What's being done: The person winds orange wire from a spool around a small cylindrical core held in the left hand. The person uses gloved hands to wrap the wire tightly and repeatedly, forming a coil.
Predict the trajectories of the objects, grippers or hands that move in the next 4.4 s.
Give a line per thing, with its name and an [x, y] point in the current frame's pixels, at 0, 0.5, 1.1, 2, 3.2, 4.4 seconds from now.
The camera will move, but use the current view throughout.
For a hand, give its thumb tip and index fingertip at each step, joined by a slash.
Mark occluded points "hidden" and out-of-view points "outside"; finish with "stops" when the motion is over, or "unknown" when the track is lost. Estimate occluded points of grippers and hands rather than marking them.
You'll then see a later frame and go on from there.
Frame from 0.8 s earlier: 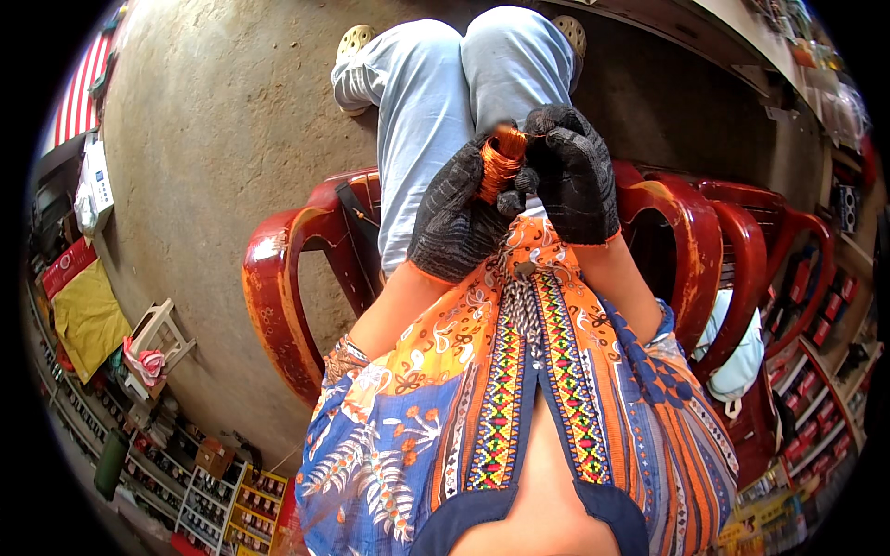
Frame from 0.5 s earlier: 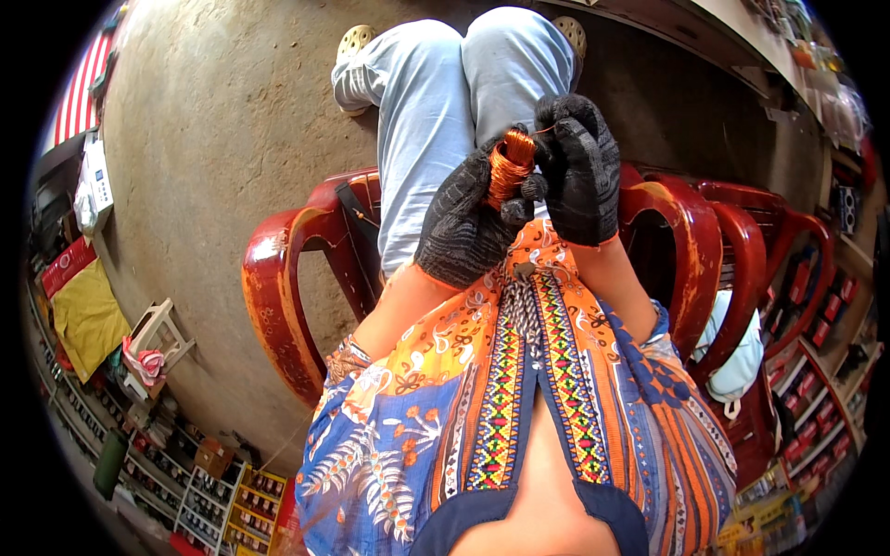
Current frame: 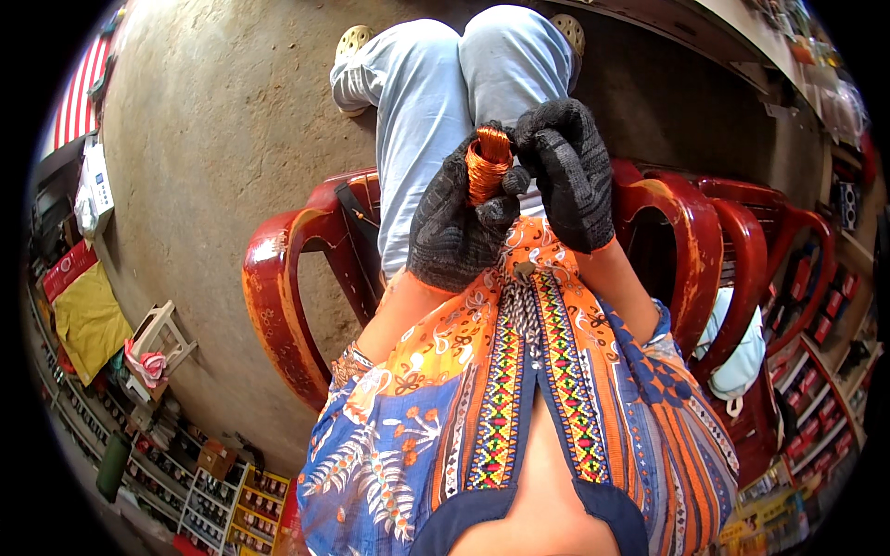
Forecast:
orange copper wire coil: [488, 161] [505, 172] [487, 161] [491, 164] stops
left hand: [440, 157]/[490, 135] [466, 167]/[512, 147] [444, 150]/[493, 135] [457, 161]/[489, 138] [461, 161]/[486, 135] [492, 175]/[496, 143]
right hand: [541, 134]/[534, 125] [551, 125]/[545, 111] [532, 149]/[524, 135] [531, 158]/[525, 138] [522, 161]/[518, 142] [521, 156]/[501, 146]

